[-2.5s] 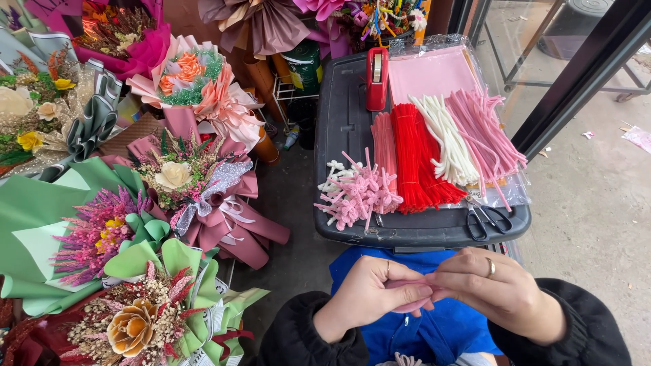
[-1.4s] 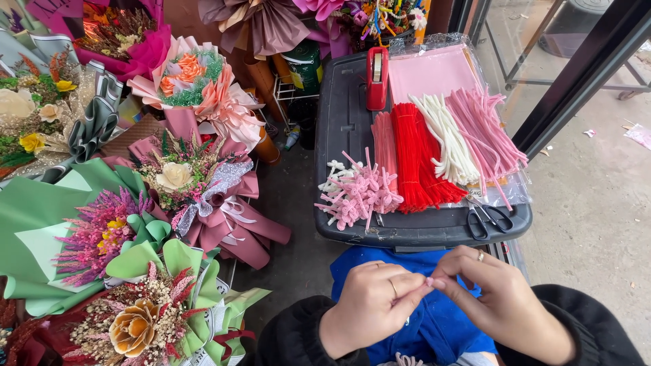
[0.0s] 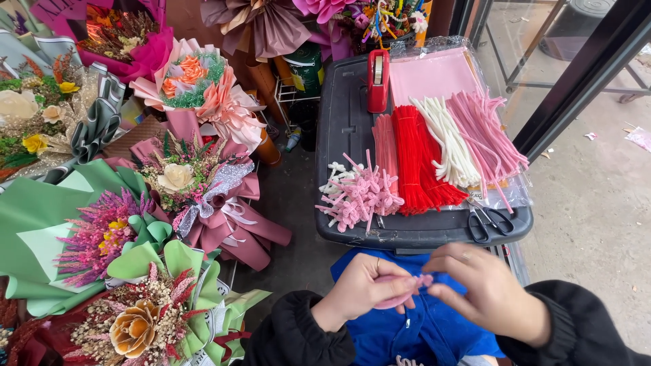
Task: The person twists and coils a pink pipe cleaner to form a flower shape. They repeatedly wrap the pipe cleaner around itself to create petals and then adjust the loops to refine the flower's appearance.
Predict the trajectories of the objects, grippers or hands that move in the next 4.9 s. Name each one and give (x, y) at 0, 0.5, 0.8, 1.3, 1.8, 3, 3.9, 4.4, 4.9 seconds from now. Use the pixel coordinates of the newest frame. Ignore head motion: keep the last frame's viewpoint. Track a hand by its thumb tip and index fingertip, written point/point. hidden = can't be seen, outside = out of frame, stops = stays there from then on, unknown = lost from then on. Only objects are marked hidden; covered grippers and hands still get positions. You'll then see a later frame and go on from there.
pink pipe cleaner petal: (399, 293) (396, 296) (394, 298) (395, 302) (395, 240) (423, 259) (429, 270) (430, 271) (432, 277)
left hand: (416, 283)/(419, 291) (418, 280)/(422, 292) (416, 294)/(418, 299) (422, 298)/(420, 309) (410, 254)/(416, 248) (412, 268)/(415, 274) (421, 274)/(425, 297) (424, 280)/(428, 298) (422, 283)/(426, 300)
right hand: (431, 292)/(428, 273) (425, 281)/(427, 282) (422, 289)/(422, 304) (431, 293)/(433, 303) (410, 273)/(411, 268) (423, 269)/(426, 278) (426, 258)/(410, 244) (424, 260)/(403, 267) (415, 272)/(388, 260)

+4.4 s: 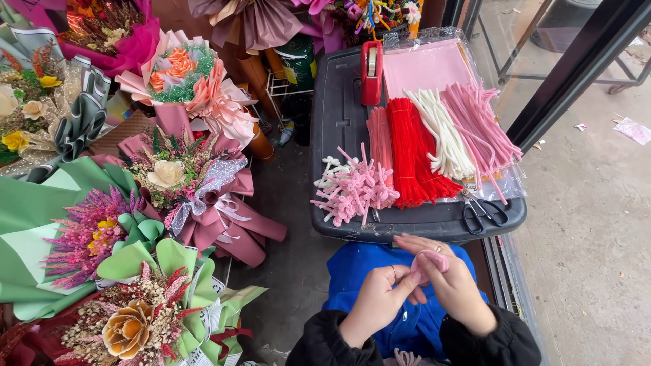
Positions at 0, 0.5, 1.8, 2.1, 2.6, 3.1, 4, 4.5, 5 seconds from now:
pink pipe cleaner petal: (428, 264) (430, 270) (419, 254) (418, 259) (418, 266) (425, 271) (418, 268) (425, 271) (416, 262)
left hand: (422, 273)/(427, 290) (421, 276)/(425, 293) (412, 265)/(420, 284) (425, 275)/(427, 278) (427, 279)/(432, 292) (431, 285)/(429, 297) (429, 284)/(432, 301) (428, 286)/(427, 302) (427, 279)/(429, 292)
right hand: (422, 253)/(402, 260) (413, 266)/(386, 254) (434, 266)/(431, 263) (429, 269)/(433, 269) (430, 275)/(433, 271) (432, 270)/(431, 268) (432, 274)/(431, 266) (432, 273)/(432, 268) (447, 258)/(432, 246)

